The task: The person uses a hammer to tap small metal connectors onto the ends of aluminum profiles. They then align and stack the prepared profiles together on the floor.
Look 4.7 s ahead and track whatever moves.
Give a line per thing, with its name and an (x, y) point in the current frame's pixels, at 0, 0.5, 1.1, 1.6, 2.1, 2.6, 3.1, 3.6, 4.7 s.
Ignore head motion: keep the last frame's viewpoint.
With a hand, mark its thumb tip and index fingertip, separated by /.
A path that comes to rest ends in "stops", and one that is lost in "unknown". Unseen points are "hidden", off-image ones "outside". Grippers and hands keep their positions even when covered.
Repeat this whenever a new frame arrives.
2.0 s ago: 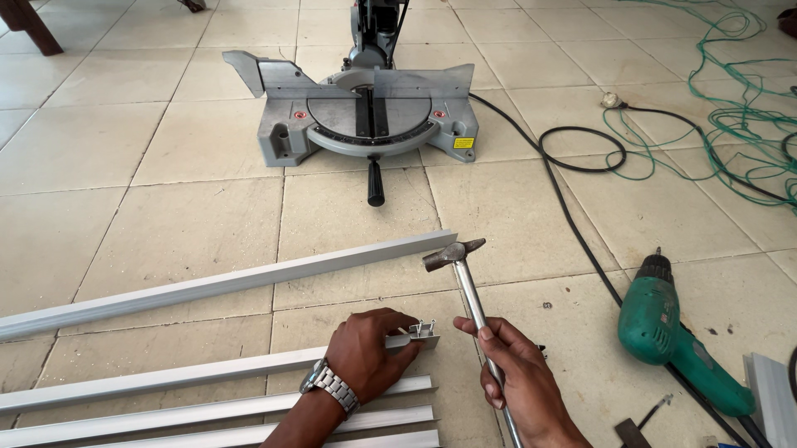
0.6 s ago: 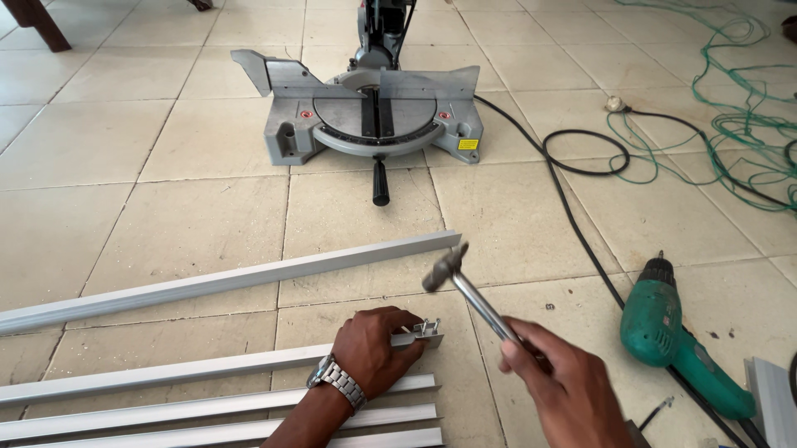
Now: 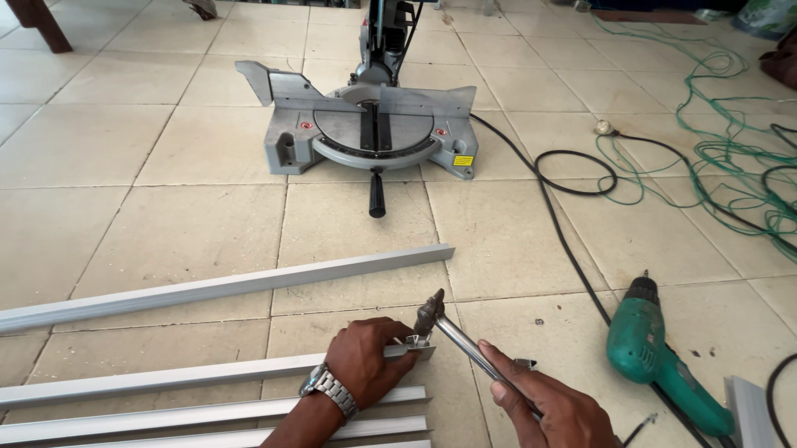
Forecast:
hammer with steel handle: (476, 355) (493, 344) (492, 352) (519, 325) (509, 327) (501, 326) (499, 324) (506, 328) (457, 338)
small metal connector with two pins: (417, 342) (418, 341) (418, 341) (417, 324) (401, 344) (278, 271) (307, 292) (371, 323) (399, 322)
long aluminum profile: (187, 375) (187, 375) (187, 375) (187, 375) (176, 398) (188, 396) stops
long aluminum profile: (205, 287) (205, 287) (205, 287) (205, 287) (205, 287) (208, 289) (196, 317) (202, 318) (194, 346)
left hand: (414, 356)/(409, 343) (416, 353)/(410, 341) (416, 352)/(412, 341) (418, 339)/(410, 328) (399, 359)/(390, 355) (284, 282)/(273, 271) (305, 300)/(301, 292) (369, 340)/(369, 325) (411, 334)/(420, 321)
right hand: (495, 385)/(484, 347) (510, 376)/(505, 342) (512, 382)/(503, 339) (521, 335)/(506, 342) (510, 337)/(494, 343) (503, 341)/(490, 349) (501, 337)/(486, 344) (498, 337)/(497, 358) (445, 356)/(459, 358)

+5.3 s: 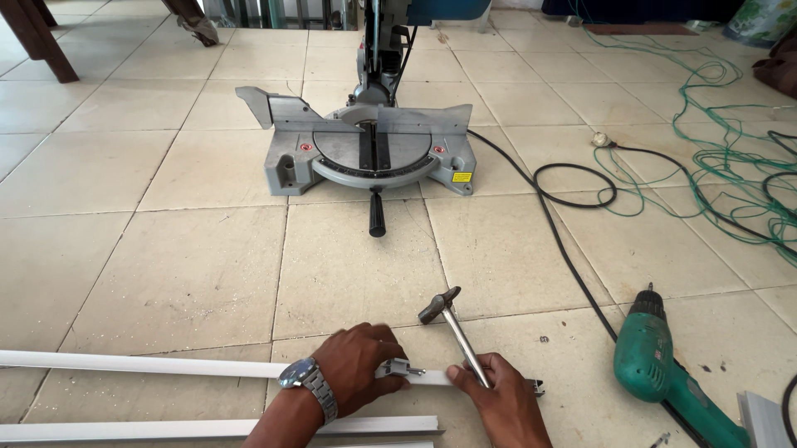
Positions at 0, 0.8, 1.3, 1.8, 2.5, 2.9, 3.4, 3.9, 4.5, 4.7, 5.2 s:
hammer with steel handle: (468, 352) (444, 359) (495, 332) (478, 338) (493, 335) (490, 339) (483, 342) stops
small metal connector with two pins: (400, 367) (367, 363) (419, 350) (432, 355) (414, 358) (416, 359) (417, 357) (420, 360) stops
long aluminum profile: (193, 367) (182, 380) stops
left hand: (406, 385)/(397, 366) (374, 381)/(365, 368) (430, 363)/(428, 347) (442, 374)/(432, 352) (419, 377)/(413, 357) (418, 377)/(415, 355) (417, 380)/(410, 356) (420, 377)/(415, 360) stops
right hand: (448, 368)/(467, 378) (434, 393)/(446, 376) (470, 363)/(487, 346) (456, 368)/(469, 355) (474, 364)/(481, 344) (472, 370)/(477, 348) (472, 379)/(474, 351) stops

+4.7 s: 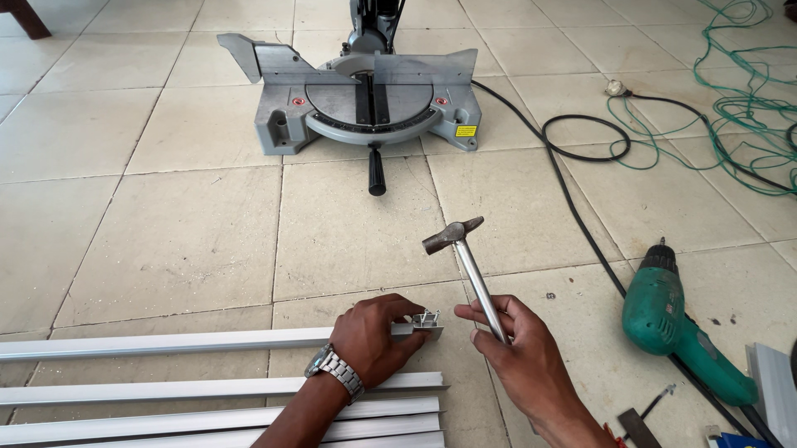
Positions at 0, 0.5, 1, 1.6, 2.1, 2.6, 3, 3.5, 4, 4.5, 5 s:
hammer with steel handle: (484, 300) (483, 301) (483, 300) (502, 309) (491, 327) (490, 329) (503, 320) (521, 319) (527, 301) (551, 328) (554, 341)
small metal connector with two pins: (426, 320) (426, 321) (426, 320) (426, 319) (427, 320) (426, 319) (428, 320) (426, 319) (425, 316) (415, 278) (486, 313)
left hand: (425, 337)/(420, 322) (427, 337)/(419, 323) (426, 336)/(418, 323) (426, 337)/(422, 322) (426, 338)/(420, 324) (429, 338)/(421, 321) (430, 338)/(422, 322) (428, 337)/(422, 322) (430, 329)/(423, 314) (419, 290)/(411, 273) (473, 341)/(460, 314)
right hand: (472, 337)/(475, 310) (472, 340)/(474, 311) (473, 338)/(475, 312) (520, 345)/(521, 329) (510, 352)/(504, 313) (524, 364)/(507, 328) (525, 351)/(519, 319) (545, 348)/(533, 312) (531, 318)/(528, 317) (552, 348)/(552, 324) (469, 321)/(471, 302)

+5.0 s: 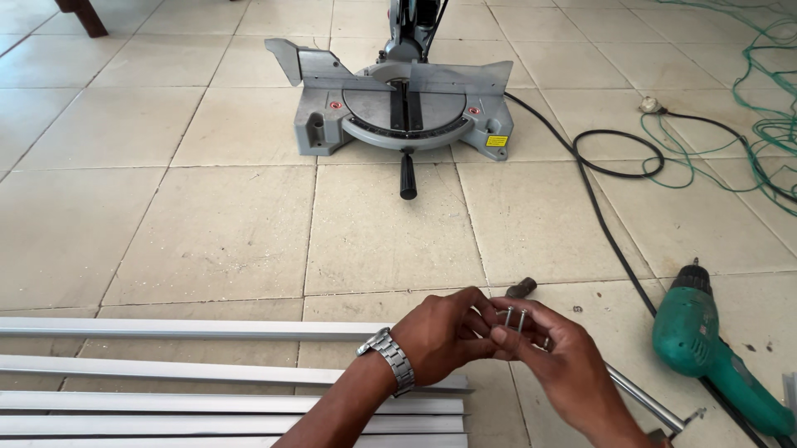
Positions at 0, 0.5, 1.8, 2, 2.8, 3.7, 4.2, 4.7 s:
small metal connector with two pins: (513, 321) (529, 365) (557, 371) stops
long aluminum profile: (212, 372) (212, 372) (194, 376) (189, 381) (167, 370) stops
long aluminum profile: (212, 330) (212, 330) (195, 345) (190, 348) (170, 338) (168, 348) stops
left hand: (497, 348)/(484, 320) (362, 352)/(358, 313) outside/(359, 366) (366, 427)/(359, 358) (333, 398)/(315, 365) (343, 405)/(324, 360) (335, 413)/(331, 352) (330, 425)/(339, 358)
right hand: (493, 328)/(495, 310) (514, 381)/(532, 378) (463, 419)/(441, 370) (471, 410)/(439, 364) (481, 386)/(449, 344) (471, 393)/(445, 344) (466, 404)/(451, 356) (469, 445)/(435, 363)

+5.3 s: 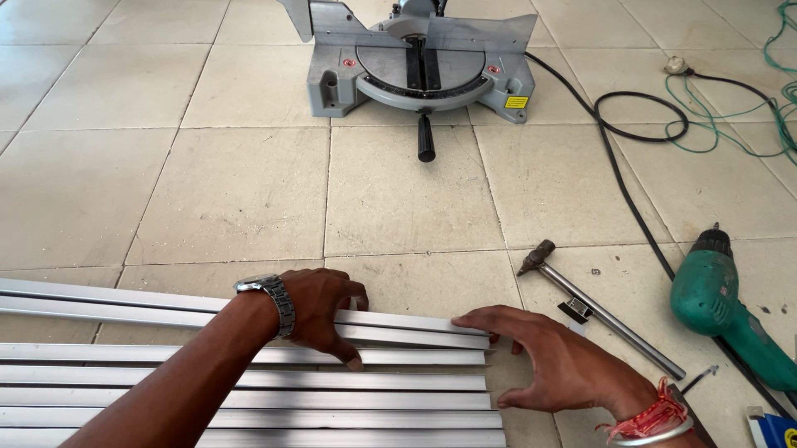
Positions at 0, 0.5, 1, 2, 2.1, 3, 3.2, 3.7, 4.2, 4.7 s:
left hand: (352, 370)/(358, 313) (361, 391)/(372, 313) (364, 375)/(382, 305) (381, 327)/(371, 303) (380, 328)/(369, 305) (381, 327)/(389, 298) (417, 363)/(411, 356) (414, 387)/(408, 383) (402, 383)/(419, 347) (397, 377)/(416, 336)
right hand: (487, 416)/(445, 319) (490, 412)/(452, 313) (482, 380)/(460, 301) (488, 386)/(475, 351) (487, 387)/(479, 353) (487, 382)/(485, 357) (487, 381)/(485, 354) (493, 390)/(481, 356) (487, 380)/(477, 343) (482, 382)/(474, 343)

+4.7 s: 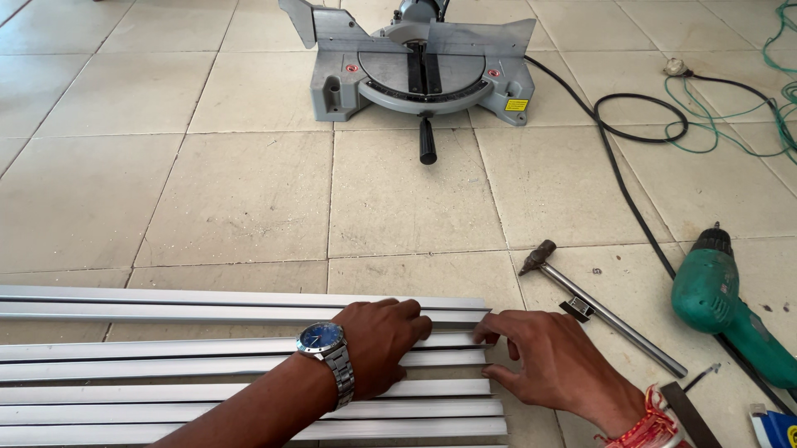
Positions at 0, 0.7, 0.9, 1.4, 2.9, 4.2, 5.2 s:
pair of long aluminum profiles: (212, 357) (212, 357) (217, 351) (227, 343) stops
pair of long aluminum profiles: (218, 402) (218, 402) (218, 402) (218, 402) (218, 402) (214, 407) (261, 381)
left hand: (401, 377)/(419, 336) (382, 373)/(386, 339) (398, 346)/(394, 328) (348, 387)/(340, 347) (366, 339)/(354, 329) (417, 440)/(423, 391) (349, 369)/(331, 354)
right hand: (485, 381)/(477, 343) (479, 370)/(485, 342) (485, 328)/(490, 347) (509, 326)/(501, 351) (524, 430)/(516, 412) (512, 439)/(539, 415) (537, 344)/(532, 300)

